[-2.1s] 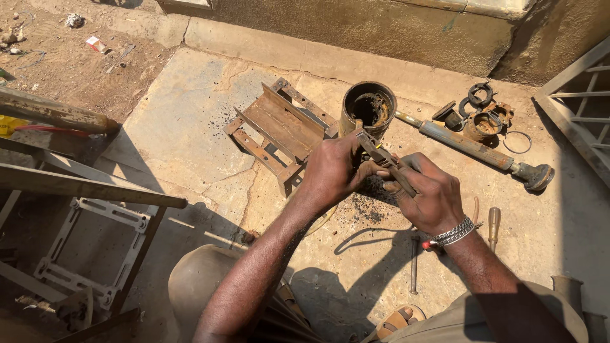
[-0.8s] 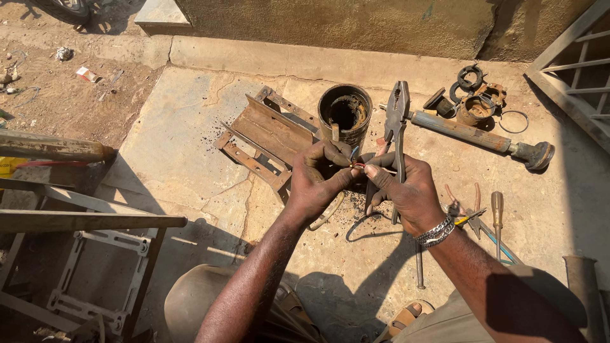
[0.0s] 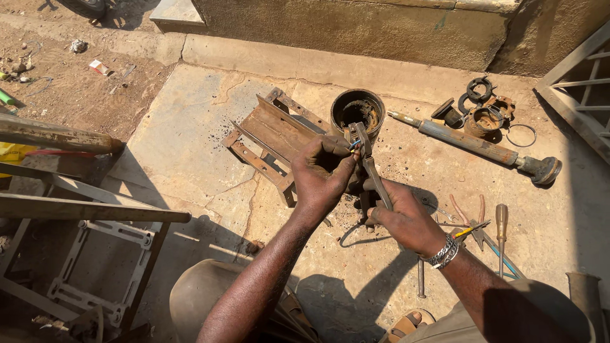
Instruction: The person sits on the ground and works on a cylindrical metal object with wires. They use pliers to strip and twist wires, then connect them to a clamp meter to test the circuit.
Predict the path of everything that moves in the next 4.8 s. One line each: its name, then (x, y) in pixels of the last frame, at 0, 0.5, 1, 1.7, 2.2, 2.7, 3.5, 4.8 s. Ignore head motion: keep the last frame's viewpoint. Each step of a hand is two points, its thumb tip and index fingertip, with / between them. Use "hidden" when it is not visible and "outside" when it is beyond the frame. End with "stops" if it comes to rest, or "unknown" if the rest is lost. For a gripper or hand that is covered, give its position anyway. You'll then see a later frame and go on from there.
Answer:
large steel combination pliers: (367, 162) (372, 156) (405, 139) (395, 139) (361, 161) (368, 163) (439, 139) hidden
flat motor cable with stripped wire ends: (335, 209) (334, 220) (358, 202) (334, 200) (335, 202) (336, 211) (352, 216) (333, 219)
left hand: (354, 154)/(345, 152) (374, 171)/(363, 158) (357, 150)/(341, 144) (338, 145)/(343, 137) (340, 153)/(337, 145) (358, 157)/(343, 147) (352, 156)/(342, 146) (276, 116)/(275, 113)
right hand: (375, 210)/(364, 193) (394, 191)/(386, 174) (388, 184)/(378, 166) (384, 186)/(368, 163) (372, 209)/(354, 182) (384, 199)/(381, 191) (420, 176)/(418, 151) outside

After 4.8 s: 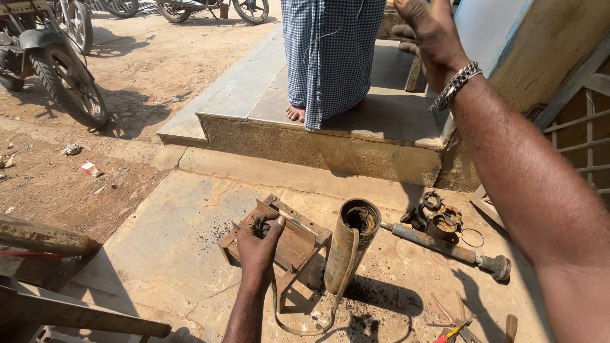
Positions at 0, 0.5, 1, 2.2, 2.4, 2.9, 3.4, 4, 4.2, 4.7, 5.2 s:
clamp meter with yellow jaws: hidden hidden hidden (237, 292) (212, 298) (224, 325) (253, 239) (286, 272) (250, 238) (217, 233) (284, 254)
flat motor cable with stripped wire ends: (332, 319) (333, 301) (320, 309) (369, 236) (370, 247) (357, 258) (328, 303) (353, 267) (326, 306) (321, 310) (342, 275)
green test lead wire: hidden hidden hidden (366, 297) (342, 291) (308, 320) (305, 278) (329, 331) (353, 297) (374, 281) (382, 342)
left hand: (279, 218)/(277, 217) (283, 237)/(284, 240) (269, 251)/(266, 251) (341, 245)/(346, 244) (321, 230)/(325, 236) (307, 252)/(304, 252) (237, 233)/(246, 239) (289, 245)/(298, 252) (248, 230)/(254, 240) (212, 230)/(221, 234) (282, 236)/(286, 239)

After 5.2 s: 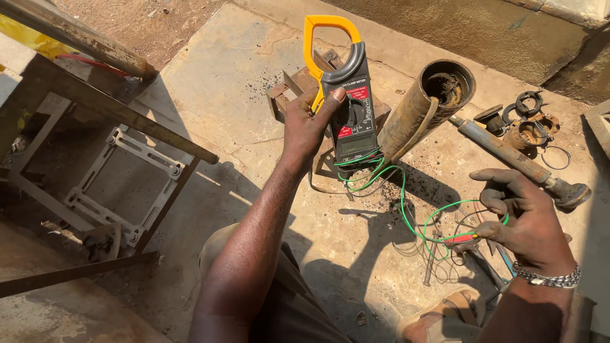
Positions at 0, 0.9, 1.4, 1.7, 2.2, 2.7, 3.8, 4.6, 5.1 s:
clamp meter with yellow jaws: (347, 100) (469, 149) (442, 154) (400, 213) (343, 175) (348, 167) stops
flat motor cable with stripped wire ends: (396, 154) (423, 123) (384, 168) (362, 194) (367, 162) (390, 151) (366, 182) (380, 191) (411, 143)
green test lead wire: (415, 227) (396, 247) (399, 240) (404, 276) (344, 217) (377, 205) (419, 161) (405, 133) (435, 189)
left hand: (339, 93)/(342, 100) (402, 156)/(389, 163) (397, 149)/(387, 156) (321, 93)/(317, 70) (297, 79)/(301, 58) (370, 141)/(365, 131) (351, 118)/(345, 97) (394, 154)/(390, 155) (396, 168)/(397, 162)
right hand: (475, 227)/(478, 180) (400, 187)/(406, 182) (393, 194)/(408, 172) (395, 252)/(383, 232) (340, 194)/(341, 196) (399, 194)/(395, 188) (495, 164)/(495, 154) (384, 188)/(391, 179) (459, 158)/(447, 146)

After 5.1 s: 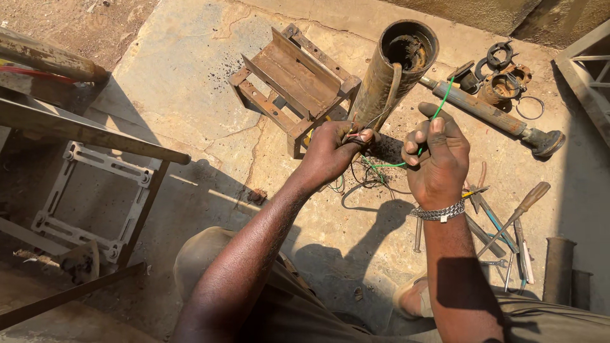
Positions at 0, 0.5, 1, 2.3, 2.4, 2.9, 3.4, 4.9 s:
flat motor cable with stripped wire ends: (383, 112) (373, 126) (360, 148) (369, 152) (369, 149) (378, 125) (382, 132) (372, 129)
green test lead wire: (412, 157) (387, 174) (378, 186) (333, 165) (325, 184) (340, 178) (363, 174) (346, 187)
left hand: (371, 141)/(371, 134) (364, 128)/(359, 126) (357, 129)/(352, 119) (322, 97)/(331, 109) (316, 93)/(323, 100) (335, 114)/(336, 109) (364, 130)/(363, 133) (360, 140)/(357, 136)
right hand: (432, 122)/(419, 111) (386, 137)/(382, 129) (381, 144)/(382, 144) (334, 169)/(331, 166) (335, 171)/(332, 169) (354, 151)/(349, 141) (356, 152)/(359, 154) (363, 149)/(362, 148)

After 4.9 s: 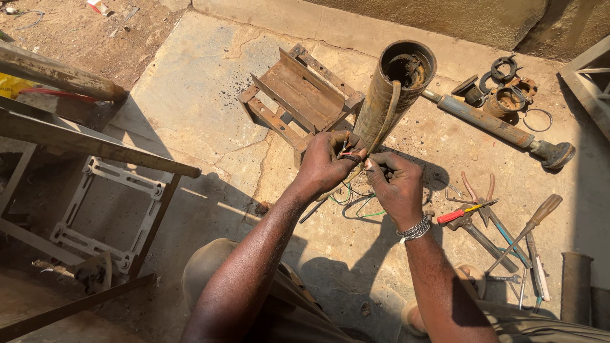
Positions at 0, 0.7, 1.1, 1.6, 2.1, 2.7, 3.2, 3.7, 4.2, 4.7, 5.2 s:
flat motor cable with stripped wire ends: (376, 143) (376, 144) (369, 155) (378, 143) (382, 129) (370, 143) (371, 141) (370, 141) (369, 146) (371, 143) (376, 139)
green test lead wire: (351, 200) (353, 201) (364, 199) (364, 198) (374, 191) (376, 178) (374, 184) (373, 183) (375, 185) (368, 187) (360, 195)
left hand: (364, 154)/(361, 150) (366, 156)/(362, 152) (363, 148)/(359, 142) (374, 157)/(376, 137) (377, 151)/(377, 148) (359, 142)/(359, 141) (364, 155)/(365, 152) (361, 150)/(360, 152) (358, 146)/(355, 150) (361, 145)/(358, 149) (369, 149)/(366, 152)
right hand: (367, 162)/(367, 161) (366, 163)/(368, 164) (378, 158)/(379, 157) (386, 161)/(385, 156) (390, 159)/(389, 155) (400, 158)/(401, 146) (381, 164)/(380, 162) (381, 162)/(378, 157) (398, 152)/(386, 152) (373, 159)/(376, 150) (371, 163)/(374, 161)

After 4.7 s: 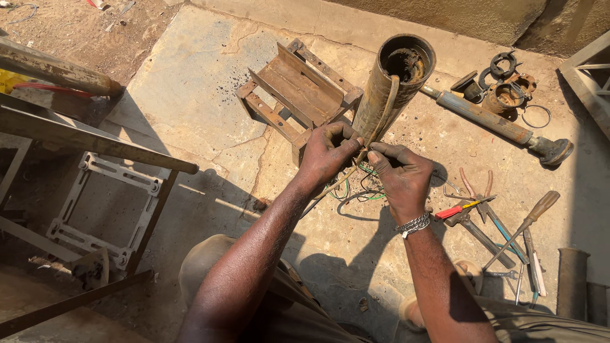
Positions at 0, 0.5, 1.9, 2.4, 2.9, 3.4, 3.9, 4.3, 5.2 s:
flat motor cable with stripped wire ends: (370, 139) (375, 135) (374, 147) (371, 145) (371, 145) (351, 162) (346, 172) (350, 169) (353, 163)
green test lead wire: (367, 183) (359, 191) (364, 190) (373, 187) (374, 188) (372, 175) (355, 174) (357, 176) (361, 175)
left hand: (360, 141)/(357, 145) (368, 144)/(365, 148) (356, 135)/(355, 139) (365, 143)/(364, 147) (365, 144)/(362, 148) (328, 132)/(328, 139) (308, 143)/(308, 149) (316, 145)/(315, 150) (332, 155)/(330, 160)
right hand: (371, 155)/(374, 146) (369, 159)/(372, 157) (361, 165)/(369, 153) (364, 169)/(372, 165) (362, 170)/(370, 167) (413, 132)/(415, 127) (393, 131)/(395, 121) (396, 131)/(397, 120) (398, 133)/(401, 117)

